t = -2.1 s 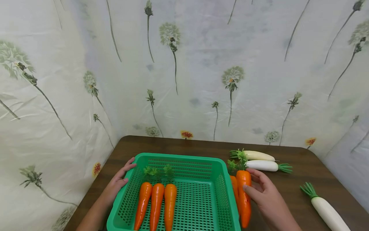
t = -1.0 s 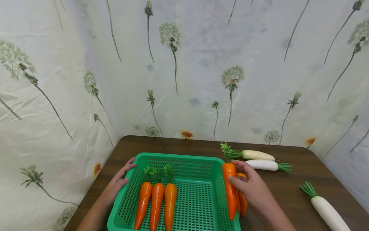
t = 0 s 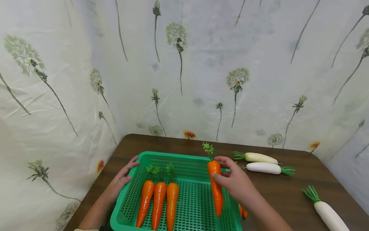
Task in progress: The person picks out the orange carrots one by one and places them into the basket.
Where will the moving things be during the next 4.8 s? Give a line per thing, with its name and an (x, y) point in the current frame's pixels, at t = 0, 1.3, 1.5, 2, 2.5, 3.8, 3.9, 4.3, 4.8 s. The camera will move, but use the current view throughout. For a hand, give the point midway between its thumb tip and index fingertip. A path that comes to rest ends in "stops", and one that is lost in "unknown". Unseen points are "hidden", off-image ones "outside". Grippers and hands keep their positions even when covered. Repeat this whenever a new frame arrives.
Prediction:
orange carrot: (216, 185) (190, 183) (187, 185) (186, 191) (187, 197) (185, 204) stops
right hand: (219, 164) (194, 165) (192, 166) (192, 173) (191, 179) (191, 182) (191, 182) (193, 178) (195, 176)

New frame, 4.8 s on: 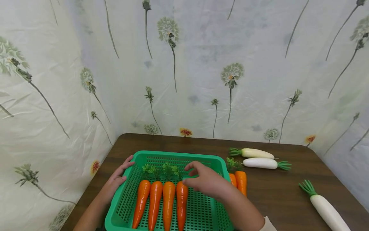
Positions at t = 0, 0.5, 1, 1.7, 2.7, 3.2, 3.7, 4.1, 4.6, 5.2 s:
orange carrot: (242, 186) (242, 186) (242, 186) (242, 186) (242, 186) (242, 186) (242, 186) (242, 186) (244, 192) (245, 194)
right hand: (191, 174) (196, 177) (211, 173) (232, 167) (244, 172) (249, 174) (247, 178) stops

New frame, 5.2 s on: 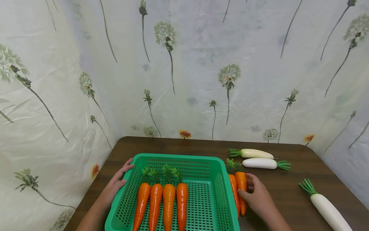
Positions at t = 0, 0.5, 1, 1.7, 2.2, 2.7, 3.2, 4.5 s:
orange carrot: (242, 192) (244, 192) (245, 192) (246, 188) (243, 185) (240, 182) (236, 183) (219, 184)
right hand: (246, 178) (249, 179) (250, 179) (252, 176) (250, 173) (247, 171) (245, 171) (227, 167)

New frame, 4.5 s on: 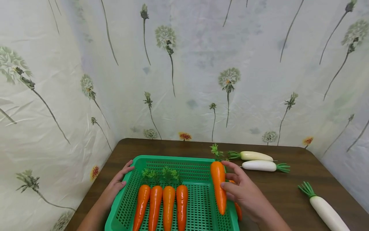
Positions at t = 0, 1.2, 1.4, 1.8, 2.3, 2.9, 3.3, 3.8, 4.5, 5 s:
orange carrot: (219, 185) (206, 189) (206, 190) (205, 192) (204, 191) (204, 192) (201, 206) stops
right hand: (227, 169) (213, 174) (212, 175) (210, 176) (211, 175) (210, 176) (210, 177) (210, 178) (214, 175) (220, 173)

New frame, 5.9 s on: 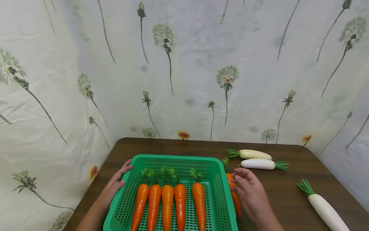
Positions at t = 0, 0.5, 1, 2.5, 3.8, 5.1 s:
orange carrot: (234, 194) (234, 194) (234, 194) (233, 194) (234, 189) (230, 184)
right hand: (239, 170) (240, 176) (239, 180) (238, 184) (244, 180) (240, 176)

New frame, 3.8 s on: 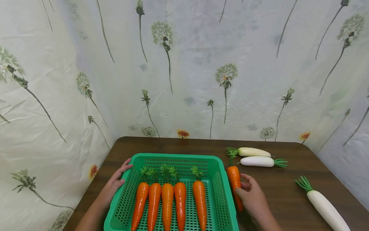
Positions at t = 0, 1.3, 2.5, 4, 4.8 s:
orange carrot: (235, 186) (233, 182) (235, 181) (218, 182) (209, 183)
right hand: (243, 178) (240, 174) (242, 172) (227, 172) (218, 173)

